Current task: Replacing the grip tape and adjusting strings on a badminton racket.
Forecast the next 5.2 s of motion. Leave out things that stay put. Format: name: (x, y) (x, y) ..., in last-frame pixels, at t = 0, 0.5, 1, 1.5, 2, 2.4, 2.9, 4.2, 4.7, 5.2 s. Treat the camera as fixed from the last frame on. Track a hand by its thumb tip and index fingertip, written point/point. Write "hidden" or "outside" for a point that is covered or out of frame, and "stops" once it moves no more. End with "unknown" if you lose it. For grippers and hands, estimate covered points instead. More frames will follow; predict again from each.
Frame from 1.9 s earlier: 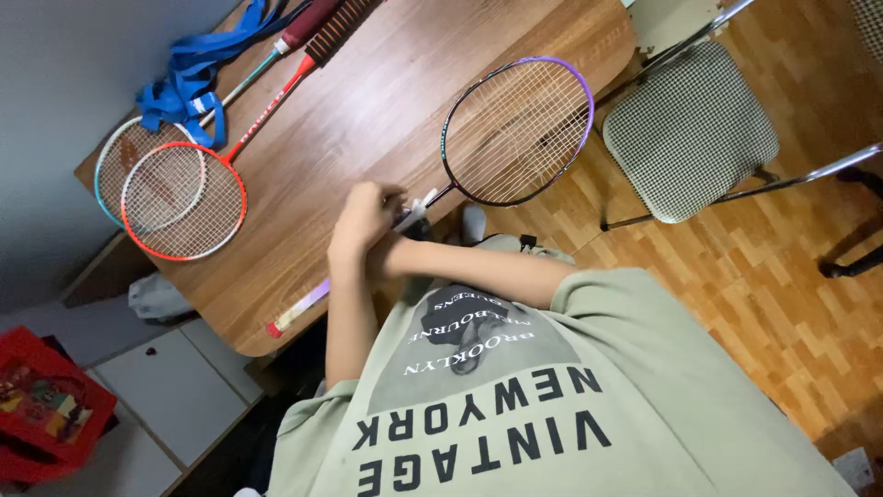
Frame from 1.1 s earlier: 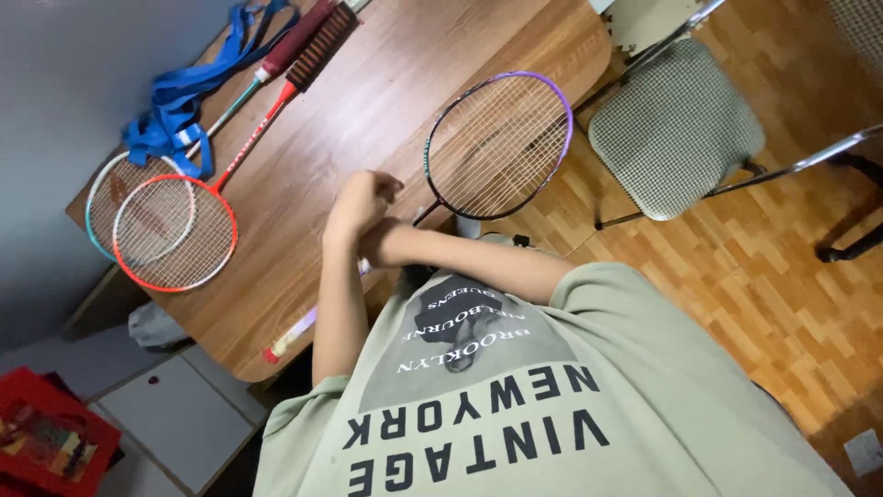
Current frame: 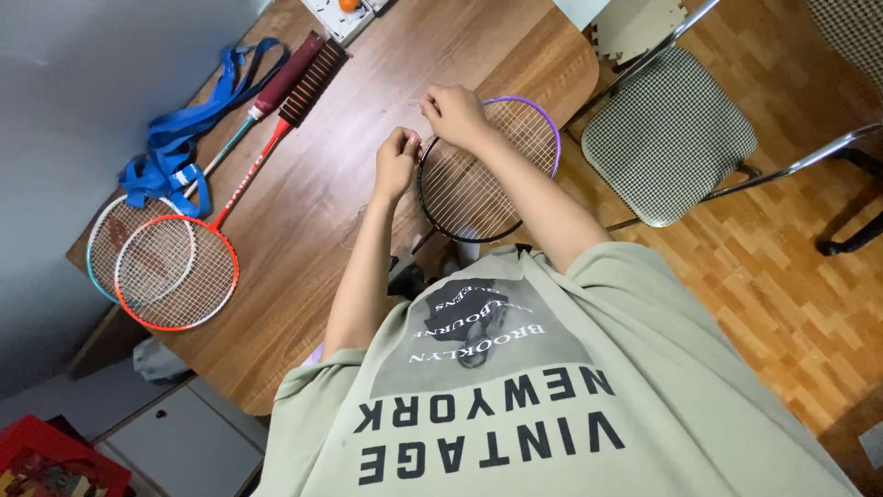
thin beige racket string: (419, 133) (424, 132) (423, 133) (424, 133) (425, 134) (425, 133) (426, 137) (470, 174) (469, 142) (471, 150)
left hand: (416, 137)/(419, 141) (421, 135)/(424, 142) (420, 137)/(425, 144) (423, 139)/(427, 143) (421, 139)/(425, 143) (422, 137)/(425, 141) (423, 139)/(425, 143) (473, 222)/(481, 219) (491, 219)/(497, 202) (494, 225)/(500, 202)
right hand: (421, 103)/(430, 105) (419, 100)/(426, 102) (420, 100)/(428, 101) (421, 99)/(429, 102) (421, 101)/(430, 103) (421, 102)/(430, 108) (420, 101)/(427, 103) (472, 175)/(471, 170) (501, 187)/(501, 179) (501, 193)/(501, 187)

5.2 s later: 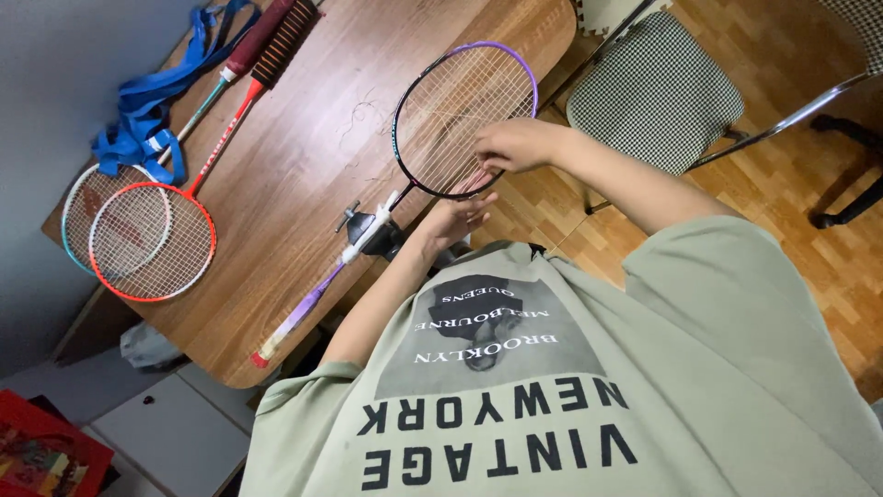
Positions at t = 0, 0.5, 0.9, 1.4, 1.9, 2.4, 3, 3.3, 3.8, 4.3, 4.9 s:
thin beige racket string: (455, 127) (460, 131) (465, 136) (488, 186) (505, 201) (475, 219) (419, 225) (426, 238) (561, 230) (497, 205) (460, 183)
left hand: (481, 205)/(487, 180) (481, 204)/(487, 178) (495, 187)/(507, 184) (352, 192)/(353, 194) (479, 210)/(487, 215) (400, 163)/(406, 174) (251, 200)/(260, 209) (159, 246)/(172, 250) (283, 191)/(300, 197) (408, 179)/(417, 195) (453, 196)/(458, 203)
right hand: (488, 171)/(487, 165) (492, 174)/(491, 166) (492, 180)/(488, 177) (524, 206)/(513, 203) (522, 212)/(515, 212) (509, 236)/(516, 233) (522, 220)/(523, 219) (642, 205)/(632, 214) (577, 202)/(588, 185) (590, 210)/(586, 201) (472, 180)/(462, 179)

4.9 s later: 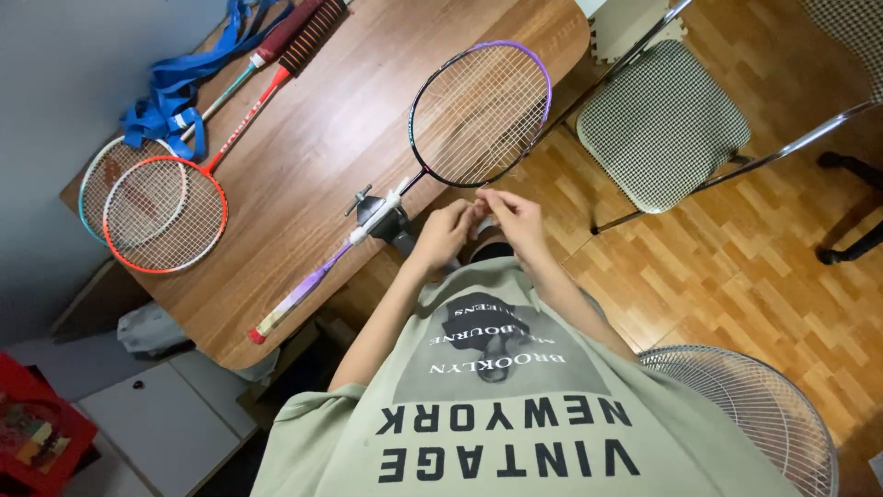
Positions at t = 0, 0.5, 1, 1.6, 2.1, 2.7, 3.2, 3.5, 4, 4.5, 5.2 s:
thin beige racket string: (479, 197) (499, 201) (502, 182) (508, 179) stops
left hand: (472, 210)/(476, 216) (501, 215)/(505, 223) (479, 193)/(489, 179) (503, 175)/(507, 169) (504, 177)/(511, 168) (502, 175)/(508, 169) (507, 189)/(511, 176) (493, 166)/(503, 155) (479, 184)/(504, 169) (485, 179)/(506, 168) (501, 179)/(507, 171)
right hand: (491, 196)/(480, 194) (505, 208)/(499, 207) (508, 187)/(505, 186) (512, 184)/(512, 182) (514, 183)/(516, 183) (517, 195)/(512, 191) stops

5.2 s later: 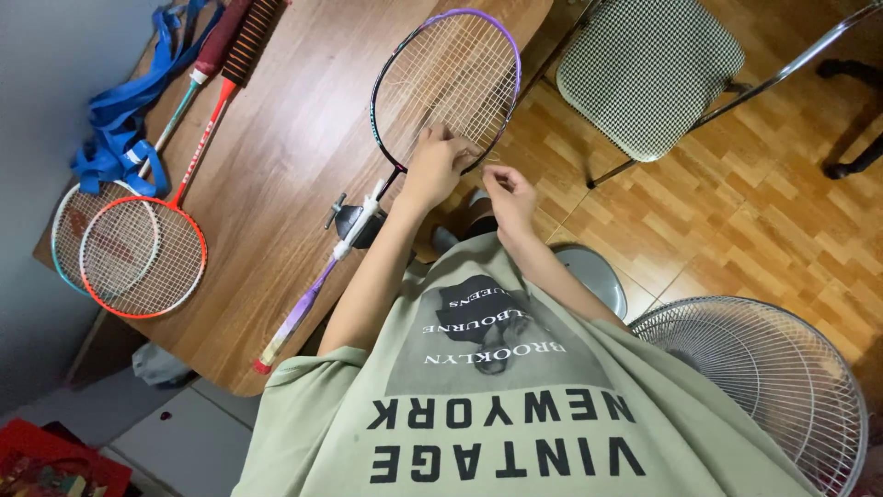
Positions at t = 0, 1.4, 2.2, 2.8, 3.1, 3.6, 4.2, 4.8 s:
thin beige racket string: (481, 163) (394, 123) (389, 128) (387, 118) (388, 114) (336, 128) (305, 234) (277, 168)
left hand: (470, 161)/(475, 151) (379, 131)/(376, 110) (387, 136)/(384, 109) (374, 114)/(381, 107) (383, 107)/(390, 109) (266, 124)/(275, 126) (250, 195)/(241, 184) (168, 194)/(180, 194)
right hand: (487, 172)/(486, 167) (402, 128)/(405, 123) (398, 119)/(404, 117) (392, 116)/(398, 116) (389, 116)/(397, 113) (372, 123)/(379, 112) (305, 225)/(310, 221) (382, 115)/(357, 123)

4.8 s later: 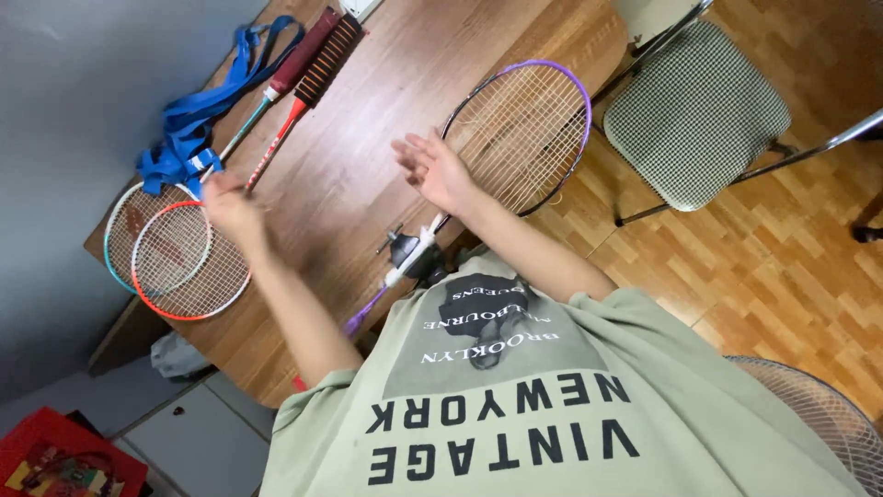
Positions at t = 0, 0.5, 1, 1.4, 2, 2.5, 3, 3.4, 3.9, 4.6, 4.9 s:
thin beige racket string: (324, 168) (404, 214) (293, 178) (415, 176) (421, 135) (427, 140) (437, 130) (440, 128) (442, 127) (450, 133) (457, 128)
left hand: (219, 180)/(230, 181) (391, 184)/(402, 179) (190, 201)/(203, 198) (411, 144)/(402, 133) (391, 126)/(402, 124) (408, 139)/(403, 127) (431, 131)/(434, 137) (437, 128)/(440, 138) (441, 130)/(444, 139) (455, 140)/(449, 139) (452, 142)/(454, 147)
right hand: (432, 130)/(406, 135) (387, 268)/(378, 267) (442, 125)/(428, 123) (397, 206)/(391, 202) (433, 130)/(440, 120) (438, 125)/(449, 123) (438, 124)/(452, 124) (439, 122)/(450, 122) (439, 122)/(449, 119) (452, 121)/(454, 123) (454, 124)/(454, 122)

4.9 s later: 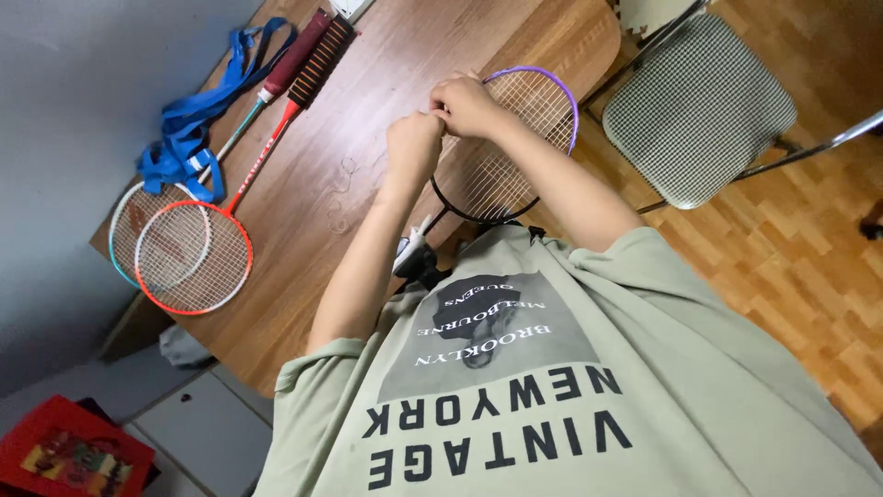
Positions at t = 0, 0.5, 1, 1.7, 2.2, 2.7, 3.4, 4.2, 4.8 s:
thin beige racket string: (439, 117) (425, 155) (445, 196) (455, 200) (457, 204) (452, 212) (426, 256) (490, 223) (481, 199)
left hand: (434, 131)/(436, 136) (420, 166)/(423, 166) (439, 205)/(438, 200) (463, 220)/(461, 203) (465, 221)/(461, 204) (458, 221)/(466, 224) (250, 379)/(250, 379) (460, 218)/(471, 211) (464, 207)/(467, 203)
right hand: (436, 113)/(436, 111) (421, 140)/(411, 125) (451, 190)/(451, 185) (452, 190)/(455, 184) (455, 195)/(458, 189) (459, 211)/(454, 204) (560, 158)/(562, 170) (496, 195)/(497, 210) (522, 194)/(524, 177)

